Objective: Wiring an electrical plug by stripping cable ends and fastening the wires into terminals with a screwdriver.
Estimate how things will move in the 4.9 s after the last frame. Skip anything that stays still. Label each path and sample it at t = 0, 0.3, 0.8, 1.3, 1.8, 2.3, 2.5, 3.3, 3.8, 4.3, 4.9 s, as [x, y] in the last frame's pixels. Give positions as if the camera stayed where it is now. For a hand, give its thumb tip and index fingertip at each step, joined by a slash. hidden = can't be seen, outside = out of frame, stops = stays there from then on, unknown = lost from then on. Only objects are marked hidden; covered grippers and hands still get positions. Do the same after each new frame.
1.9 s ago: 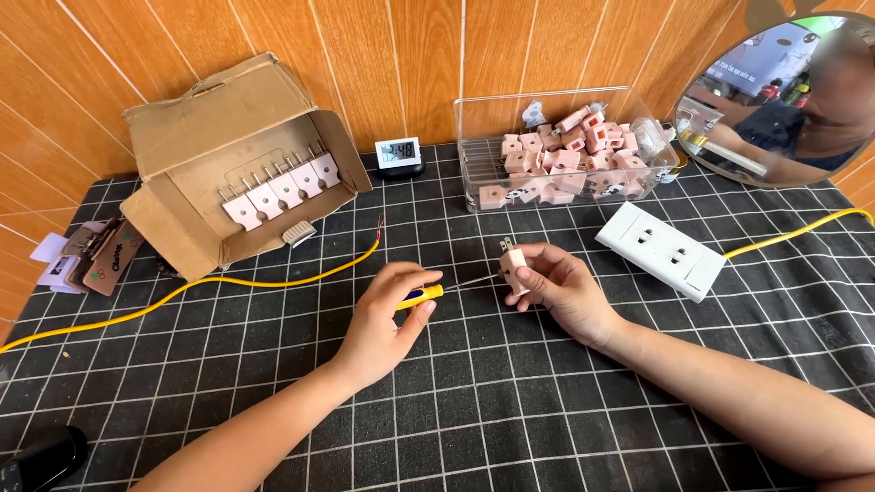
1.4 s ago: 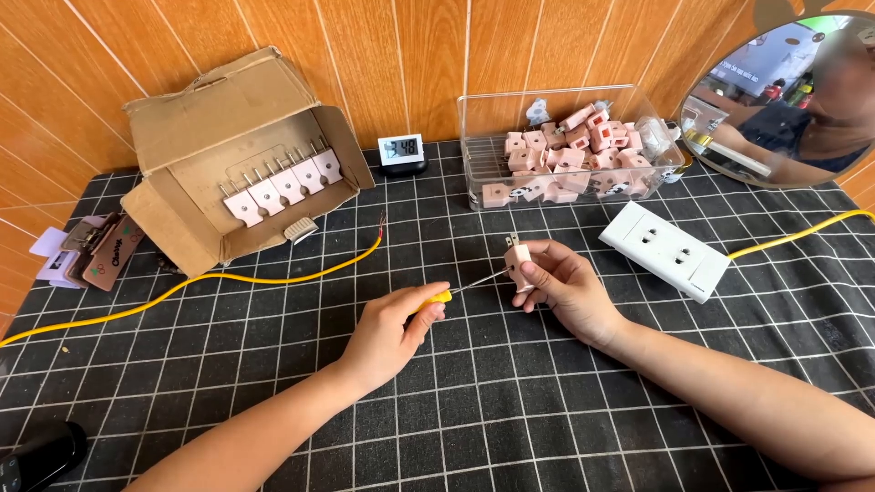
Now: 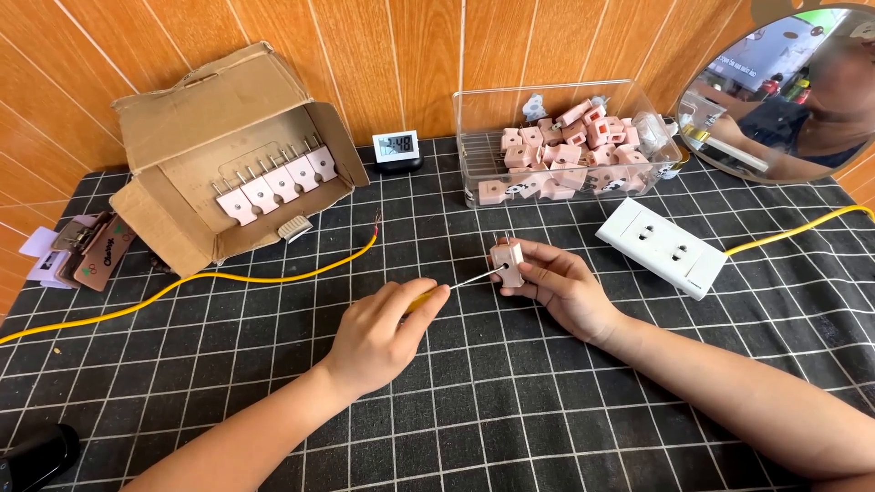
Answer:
left hand: [421, 303]/[446, 293] [426, 310]/[448, 292] [430, 299]/[441, 268] [440, 301]/[444, 276] [435, 299]/[440, 271] [427, 294]/[435, 269] [422, 292]/[433, 293] [418, 286]/[432, 286] [437, 300]/[436, 270] [429, 298]/[438, 277] [433, 297]/[439, 286]
right hand: [521, 266]/[501, 241] [517, 273]/[509, 251] [521, 268]/[521, 249] [513, 270]/[517, 256] [514, 269]/[518, 266] [509, 275]/[514, 271] stops

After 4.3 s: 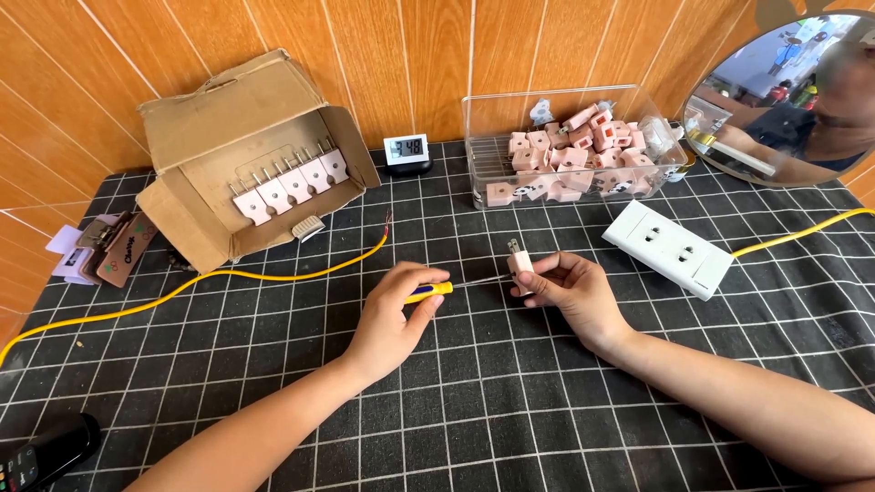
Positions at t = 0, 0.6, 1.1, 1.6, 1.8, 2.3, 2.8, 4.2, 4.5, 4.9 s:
left hand: [438, 295]/[446, 274] [442, 294]/[448, 284] [437, 296]/[450, 275] [435, 285]/[443, 281] [444, 300]/[447, 275] [446, 298]/[447, 282] stops

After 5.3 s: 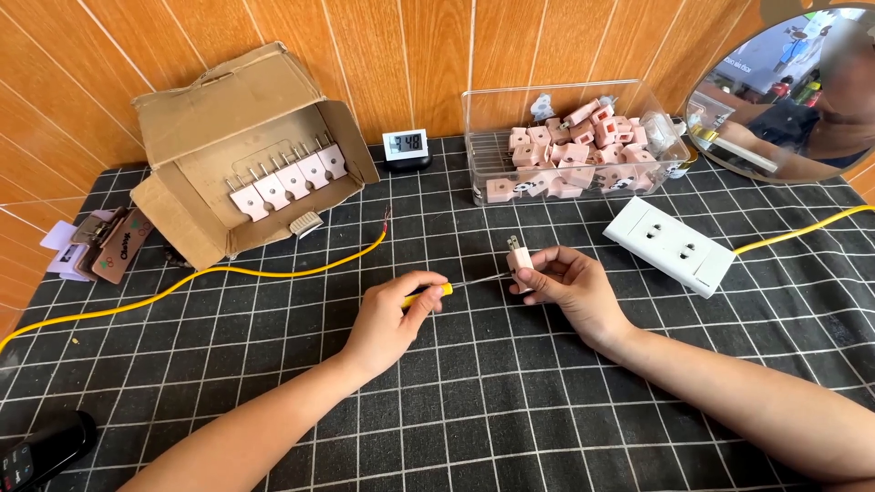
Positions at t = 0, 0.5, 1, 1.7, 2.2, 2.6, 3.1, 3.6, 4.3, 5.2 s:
pink plug casing half: [524, 264] [537, 261] [532, 268] [514, 261] [516, 264] [528, 260] [535, 246] [530, 230] stops
pink plug casing half: [515, 268] [531, 263] [527, 268] [542, 264] [544, 311] stops
metal plug prong: hidden hidden hidden hidden hidden hidden [498, 276] [498, 276] [493, 308] hidden
metal plug prong: hidden hidden hidden hidden hidden [523, 289] [526, 320] stops
yellow cable: [211, 269] [211, 269] [211, 269] [211, 269] [211, 269] [211, 269] [211, 269] [211, 269] [211, 269] [226, 283]
small dark screw: hidden [515, 262] [496, 296] [470, 344] stops
left hand: [439, 287]/[445, 282] [443, 294]/[446, 273] [450, 299]/[454, 282] [446, 298]/[455, 281] [447, 299]/[453, 283] [448, 301]/[452, 282] [444, 293]/[446, 278] [441, 292]/[444, 273] [437, 304]/[447, 298] [379, 258]/[377, 256]
right hand: [515, 271]/[523, 266] [528, 263]/[522, 243] [518, 268]/[513, 250] [521, 274]/[516, 236] [517, 285]/[512, 240] [520, 273]/[518, 252] [539, 251]/[538, 232] [530, 269]/[521, 248] [505, 306]/[497, 302] [509, 303]/[501, 296]

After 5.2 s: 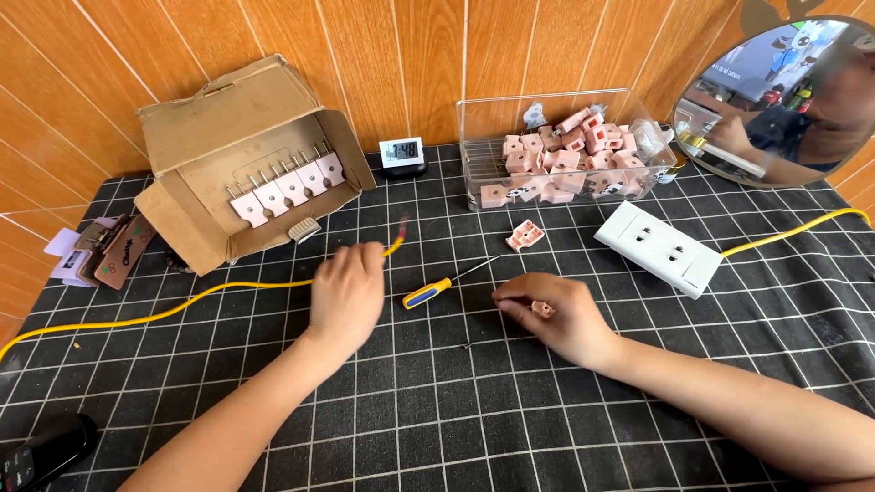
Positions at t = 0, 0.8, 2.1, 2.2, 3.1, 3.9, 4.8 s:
metal plug prong: hidden [500, 297] [514, 277] [508, 288] [522, 275] stops
yellow cable: [227, 286] [254, 286] [219, 274] stops
left hand: [377, 261]/[375, 259] [408, 283]/[422, 264] [431, 297]/[448, 282] [433, 300]/[455, 292] [429, 300]/[442, 285] [434, 297]/[446, 277] [420, 290]/[435, 284]
right hand: [503, 304]/[495, 297] [504, 296]/[498, 290] [516, 276]/[509, 274] [511, 287]/[505, 285] [525, 273]/[519, 269] [528, 270]/[521, 269] [523, 276]/[517, 272]

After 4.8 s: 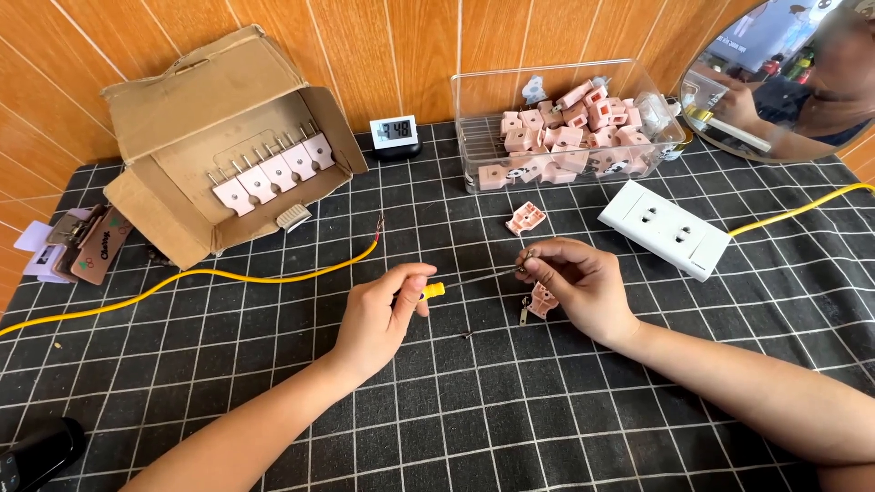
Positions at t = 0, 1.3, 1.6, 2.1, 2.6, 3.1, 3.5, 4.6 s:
yellow-handled screwdriver: [439, 288] [429, 277] [431, 272] [434, 276] [442, 285] [444, 280] [445, 294] [441, 285]
metal plug prong: [525, 264] [484, 290] stops
metal plug prong: [524, 309] [506, 305] [511, 289] [519, 266] [524, 263] [524, 266] [529, 261] [529, 269]
left hand: [418, 281]/[434, 274] [408, 267]/[422, 258] [429, 274]/[434, 260] [429, 280]/[432, 268] [436, 289]/[447, 277] [430, 287]/[443, 278] [434, 296]/[449, 280] [434, 290]/[441, 257]
right hand: [527, 264]/[520, 259] [513, 308]/[503, 300] [506, 316]/[491, 313] [513, 281]/[508, 275] [525, 259]/[516, 256] [526, 264]/[517, 262] [531, 264]/[525, 265] [529, 269]/[523, 269]

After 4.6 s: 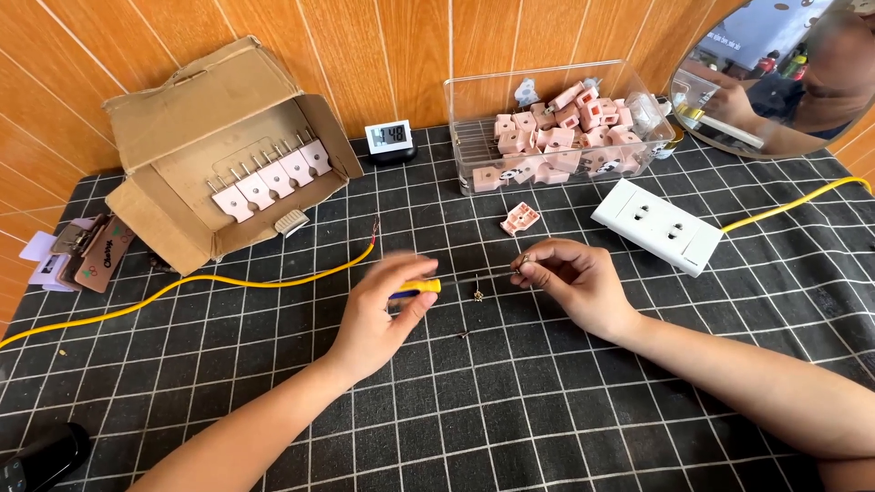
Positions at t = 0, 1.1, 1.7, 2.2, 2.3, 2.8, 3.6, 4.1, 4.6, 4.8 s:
metal plug prong: [521, 268] [516, 268] [504, 292] [502, 296] [501, 297] [500, 301] [515, 262] [512, 267] stops
yellow cable: [198, 277] [198, 277] [215, 286] [273, 310] [273, 310] [274, 313] [292, 322] [296, 313] stops
left hand: [428, 291]/[434, 258] [420, 287]/[423, 275] [360, 270]/[354, 263] [438, 321]/[457, 313] [438, 321]/[457, 313] [436, 321]/[453, 314] [410, 304]/[417, 272] [426, 289]/[437, 277] [423, 287]/[432, 290] [426, 291]/[435, 285]
right hand: [521, 268]/[515, 268] [517, 265]/[511, 268] [504, 287]/[496, 291] [503, 293]/[496, 292] [502, 296]/[495, 295] [502, 302]/[495, 301] [520, 255]/[509, 256] [515, 258]/[507, 257] [511, 266]/[503, 265] [509, 269]/[502, 268]

